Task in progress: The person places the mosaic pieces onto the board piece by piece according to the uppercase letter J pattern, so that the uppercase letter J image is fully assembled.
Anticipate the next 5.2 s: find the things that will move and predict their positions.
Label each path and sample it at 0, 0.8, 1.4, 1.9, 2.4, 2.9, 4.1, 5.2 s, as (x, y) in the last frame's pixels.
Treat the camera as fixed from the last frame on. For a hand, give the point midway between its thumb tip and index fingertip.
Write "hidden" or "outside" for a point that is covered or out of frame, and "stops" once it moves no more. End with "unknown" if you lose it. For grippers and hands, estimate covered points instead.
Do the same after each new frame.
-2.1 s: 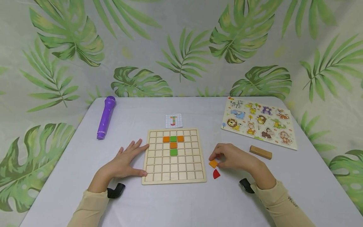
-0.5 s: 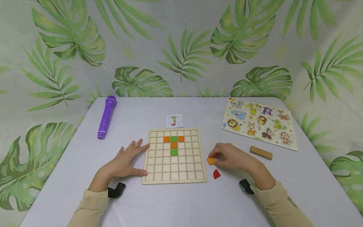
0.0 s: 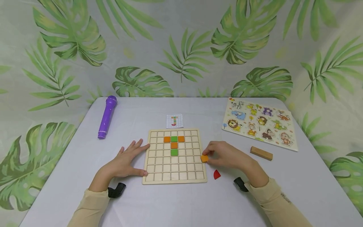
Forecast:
orange square tile: (204, 158) (191, 157) (182, 160) (178, 161) (176, 161) stops
right hand: (207, 159) (194, 158) (185, 159) (181, 161) (179, 161) (178, 160) (179, 160) (222, 153)

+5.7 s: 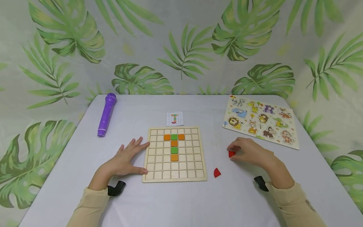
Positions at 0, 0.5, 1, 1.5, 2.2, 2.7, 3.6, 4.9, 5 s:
red quarter-circle tile: (231, 154) (232, 154) (228, 153) (216, 153) (200, 153) (188, 156) (176, 166) stops
right hand: (230, 155) (232, 156) (229, 155) (218, 155) (202, 155) (190, 157) (178, 166) (183, 163) (188, 163)

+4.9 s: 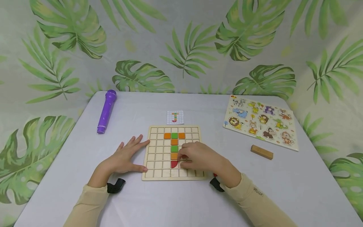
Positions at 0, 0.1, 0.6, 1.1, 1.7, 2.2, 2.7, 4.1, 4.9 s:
red quarter-circle tile: (215, 175) (215, 175) (215, 175) (216, 172) (216, 171) (215, 170) (214, 169) (183, 160) hidden
right hand: (183, 162) (188, 162) (209, 165) (216, 172) (215, 172) (217, 172) (217, 172) (186, 162) unknown

